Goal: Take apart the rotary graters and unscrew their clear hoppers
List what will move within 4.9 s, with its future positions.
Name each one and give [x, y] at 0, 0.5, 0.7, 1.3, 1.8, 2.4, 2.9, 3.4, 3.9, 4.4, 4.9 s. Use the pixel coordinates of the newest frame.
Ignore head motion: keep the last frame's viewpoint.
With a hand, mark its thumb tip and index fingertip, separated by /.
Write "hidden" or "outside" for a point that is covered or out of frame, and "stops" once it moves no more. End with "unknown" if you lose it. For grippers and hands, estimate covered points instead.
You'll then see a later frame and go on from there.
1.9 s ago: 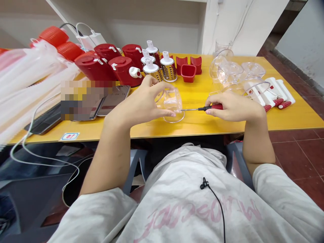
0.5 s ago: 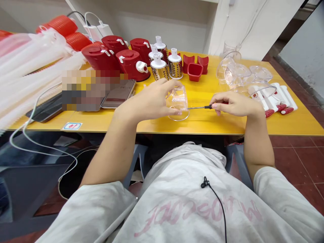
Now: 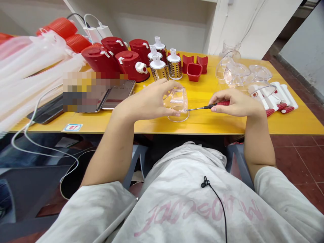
right hand: [209, 111]/[210, 110] [209, 104]/[218, 112] [209, 106]/[216, 111] [208, 107]/[213, 116] [202, 107]/[203, 109] [205, 107]/[207, 113] [208, 107]/[214, 117] [210, 113]/[207, 115] [213, 105]/[220, 108] [220, 101]/[227, 109] [224, 100]/[224, 106]

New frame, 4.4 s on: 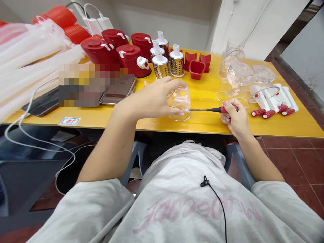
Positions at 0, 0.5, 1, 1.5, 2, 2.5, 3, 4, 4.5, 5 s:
right hand: [223, 101]/[228, 109] [227, 100]/[226, 106] [226, 102]/[226, 105] [226, 104]/[228, 104] [225, 107]/[229, 105] [222, 111]/[229, 103] [220, 110]/[227, 102] [222, 106]/[226, 103] stops

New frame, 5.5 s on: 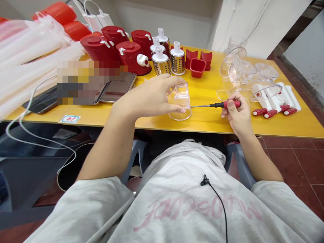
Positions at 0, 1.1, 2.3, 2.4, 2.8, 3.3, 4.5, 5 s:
red-handled screwdriver: [216, 105] [214, 107] [225, 102] [227, 102] [227, 100] [223, 102] [213, 105] [212, 106]
small metal screw: hidden hidden [194, 101] [195, 99] [190, 86] hidden hidden hidden
left hand: [190, 111]/[186, 88] [183, 110]/[184, 89] [196, 110]/[192, 82] [200, 108]/[196, 91] [202, 84]/[190, 86] [215, 68]/[198, 45] [185, 100]/[192, 84] [186, 100]/[192, 83]
right hand: [228, 101]/[230, 100] [220, 109]/[227, 99] [233, 109]/[241, 102] [234, 109]/[243, 102] [234, 107]/[243, 101] [230, 108]/[239, 103] [217, 110]/[221, 107] [215, 111]/[219, 106]

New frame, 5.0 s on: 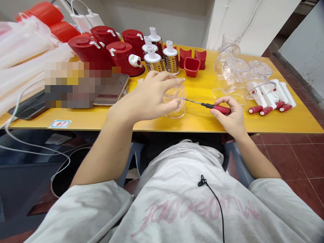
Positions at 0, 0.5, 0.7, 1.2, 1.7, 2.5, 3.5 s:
left hand: [180, 100]/[186, 82] [185, 105]/[187, 84] [185, 106]/[187, 84] [186, 110]/[189, 86] [185, 108]/[188, 85] [186, 113]/[188, 85] [183, 108]/[186, 87]
right hand: [210, 110]/[215, 105] [209, 108]/[215, 111] [209, 110]/[215, 108] [211, 110]/[213, 110] [215, 106]/[219, 104] [221, 102]/[225, 97] [219, 101]/[221, 101]

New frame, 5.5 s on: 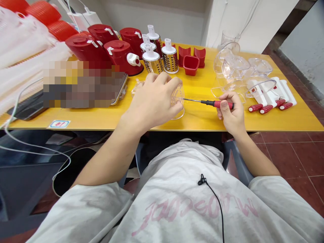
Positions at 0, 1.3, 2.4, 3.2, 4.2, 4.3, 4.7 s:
red-handled screwdriver: [208, 103] [209, 104] [208, 104] [208, 105] [204, 112] stops
right hand: [217, 102]/[219, 100] [214, 105]/[221, 98] [213, 106]/[220, 97] [211, 107]/[214, 103] [207, 121]/[209, 115] stops

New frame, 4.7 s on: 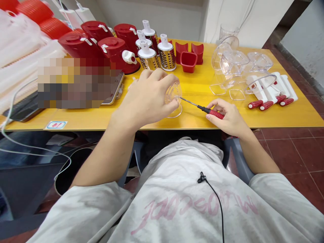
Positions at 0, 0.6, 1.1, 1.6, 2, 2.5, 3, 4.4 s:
red-handled screwdriver: [204, 109] [204, 108] [206, 103] [207, 102] [207, 102] [207, 101] [207, 101] hidden
left hand: [177, 101]/[180, 84] [177, 101]/[180, 85] [177, 99]/[178, 86] [176, 98]/[176, 85] [176, 98]/[176, 85] [177, 100]/[179, 84] [178, 98]/[176, 85] [187, 99]/[185, 84]
right hand: [205, 118]/[208, 112] [206, 116]/[207, 110] [205, 109]/[212, 101] [208, 108]/[213, 101] stops

